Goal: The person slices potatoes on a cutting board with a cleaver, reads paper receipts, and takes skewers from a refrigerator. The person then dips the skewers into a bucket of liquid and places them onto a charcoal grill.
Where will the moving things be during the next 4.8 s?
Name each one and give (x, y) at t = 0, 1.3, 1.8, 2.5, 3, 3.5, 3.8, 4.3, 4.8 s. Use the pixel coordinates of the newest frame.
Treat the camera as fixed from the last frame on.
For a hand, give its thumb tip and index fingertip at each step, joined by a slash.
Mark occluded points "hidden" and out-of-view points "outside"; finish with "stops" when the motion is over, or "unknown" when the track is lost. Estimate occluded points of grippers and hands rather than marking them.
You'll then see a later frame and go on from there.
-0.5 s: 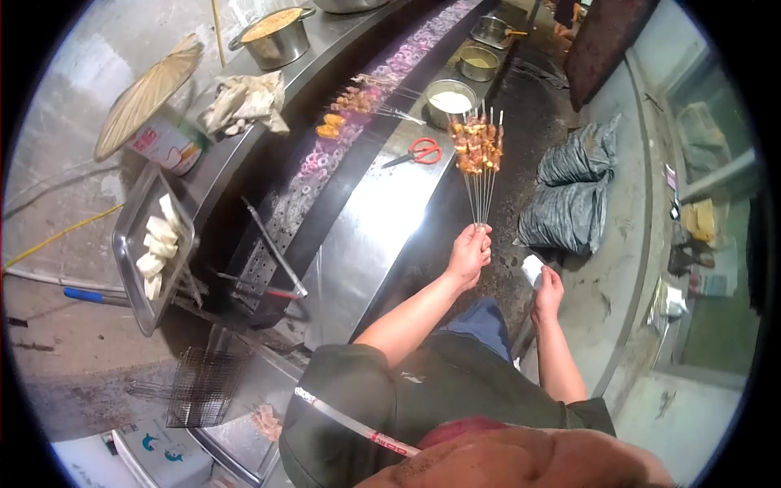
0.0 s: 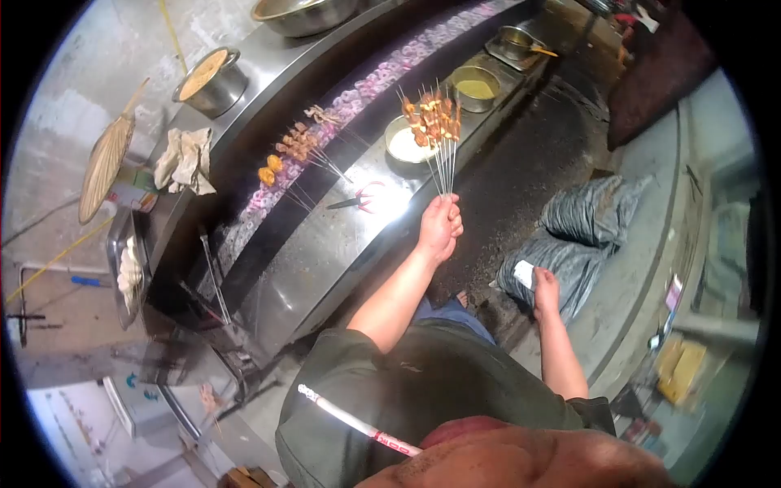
bunch of meat skewers: (433, 126) (398, 56) (396, 60) stops
white paper receipt: (524, 273) (536, 128) (531, 131) (508, 124) (465, 107) (414, 93) (413, 94) (417, 91) (420, 88)
left hand: (449, 197)/(455, 199) (432, 84)/(434, 83) (426, 87)/(429, 85) (418, 94)/(421, 93) (419, 94)/(422, 93) (414, 100)/(416, 98) (416, 96)/(418, 96) (421, 91)/(424, 90) (416, 97)/(418, 96)
right hand: (538, 269)/(533, 269) (537, 119)/(536, 124) (530, 121)/(530, 127) (508, 115)/(507, 119) (417, 88)/(418, 96) (416, 86)/(417, 90) (417, 89)/(417, 94) (419, 88)/(420, 93) (424, 78)/(426, 85)

